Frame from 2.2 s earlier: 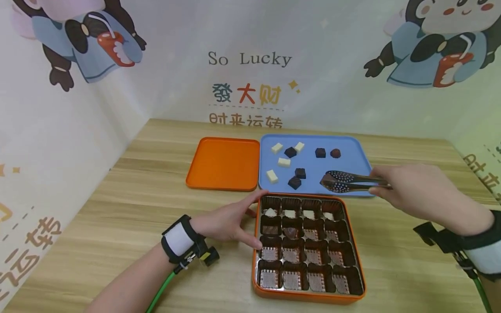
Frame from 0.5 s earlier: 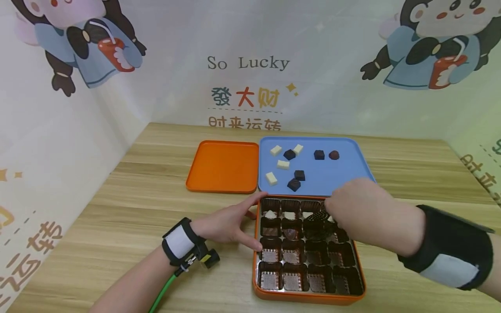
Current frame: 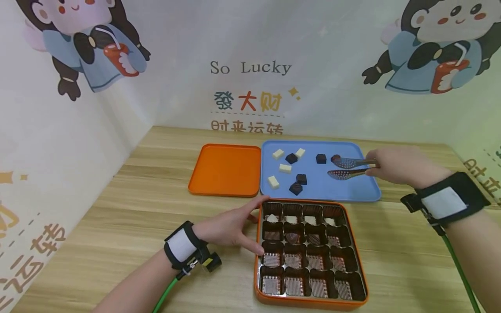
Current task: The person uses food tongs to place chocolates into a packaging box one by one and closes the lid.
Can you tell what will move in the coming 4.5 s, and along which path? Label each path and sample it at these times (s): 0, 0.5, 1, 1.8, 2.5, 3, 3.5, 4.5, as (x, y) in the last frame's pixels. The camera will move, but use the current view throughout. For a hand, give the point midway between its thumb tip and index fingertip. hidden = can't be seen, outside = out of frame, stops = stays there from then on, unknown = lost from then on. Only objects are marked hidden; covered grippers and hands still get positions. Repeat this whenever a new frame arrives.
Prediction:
perforated food tongs: (354, 169) (354, 157) (353, 157) (371, 210) (358, 231) (341, 230) (341, 230) (314, 184)
round brown chocolate: (336, 159) (335, 159) (335, 159) (339, 207) (339, 234) (334, 238) stops
right hand: (352, 173) (353, 161) (350, 161) (372, 209) (367, 226) (347, 222) (346, 216) (317, 186)

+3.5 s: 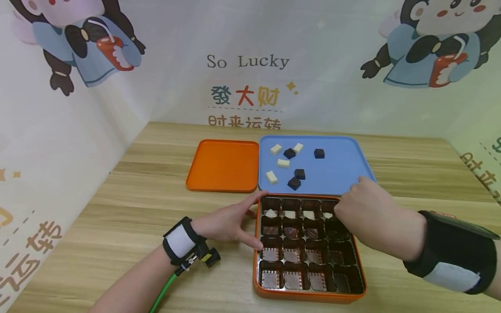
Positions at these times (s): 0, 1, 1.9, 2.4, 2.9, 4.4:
perforated food tongs: (340, 225) (313, 180) (317, 178) (302, 229) (280, 244) (323, 172)
dark square chocolate: (294, 183) (293, 184) (294, 180) (269, 234) (268, 251) (269, 255)
right hand: (344, 211) (315, 182) (317, 180) (307, 222) (290, 231) (323, 173)

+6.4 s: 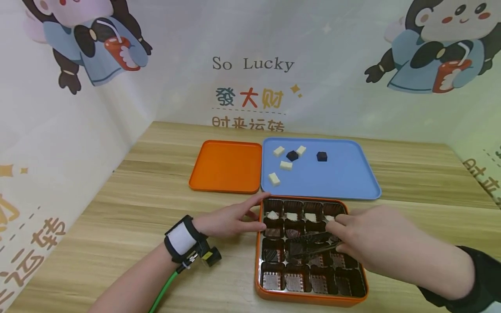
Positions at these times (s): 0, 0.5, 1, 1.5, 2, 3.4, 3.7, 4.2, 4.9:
perforated food tongs: (318, 243) (298, 250) (301, 242) (344, 168) (344, 153) (349, 174) (349, 215) (340, 247) (325, 249)
dark square chocolate: (322, 156) (322, 156) (322, 156) (322, 156) (322, 156) (320, 174) (318, 216) (318, 250) (319, 257)
right hand: (325, 239) (305, 237) (313, 235) (339, 169) (338, 155) (350, 174) (351, 209) (348, 239) (333, 236)

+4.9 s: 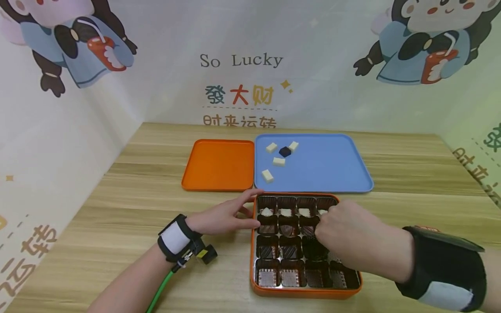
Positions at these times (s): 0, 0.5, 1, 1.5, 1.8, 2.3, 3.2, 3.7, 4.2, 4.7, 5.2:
perforated food tongs: (318, 244) (332, 218) (311, 154) (299, 152) (297, 152) (311, 150) (365, 237) (342, 244) (344, 244) (334, 177) (296, 157)
dark square chocolate: (285, 151) (285, 151) (285, 151) (283, 154) (283, 154) (292, 152) (339, 240) (333, 251) stops
right hand: (325, 231) (329, 210) (310, 158) (298, 158) (296, 156) (312, 153) (372, 234) (347, 230) (349, 228) (333, 177) (296, 156)

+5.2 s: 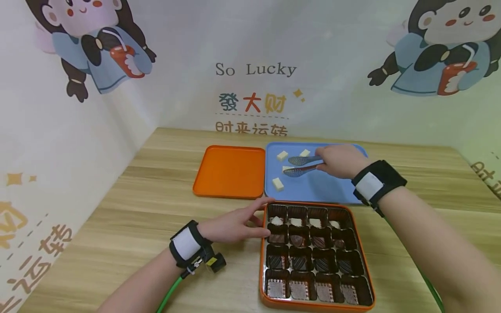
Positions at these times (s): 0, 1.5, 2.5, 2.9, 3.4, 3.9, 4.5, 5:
perforated food tongs: (308, 165) (316, 215) hidden hidden (314, 215) (299, 179) (289, 184) (297, 180)
white rectangular chocolate: (287, 169) (282, 216) (270, 285) (273, 285) stops
right hand: (307, 164) (318, 211) (284, 271) (285, 272) (316, 210) (305, 182) (289, 182) (300, 180)

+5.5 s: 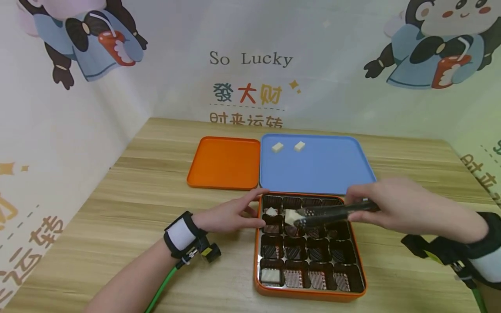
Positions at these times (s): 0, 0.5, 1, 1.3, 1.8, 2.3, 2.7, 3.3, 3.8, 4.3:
perforated food tongs: (333, 213) (324, 262) (301, 280) (303, 268) (308, 248) (316, 146) (310, 141) (313, 148) stops
white rectangular chocolate: (294, 217) (299, 268) (292, 274) stops
white rectangular chocolate: (300, 146) (300, 146) (300, 146) (300, 146) (300, 146) (300, 146) (300, 146) (298, 150) (297, 153) (295, 156)
right hand: (333, 211) (332, 252) (306, 255) (289, 249) (312, 232) (316, 151) (309, 144) (311, 149) stops

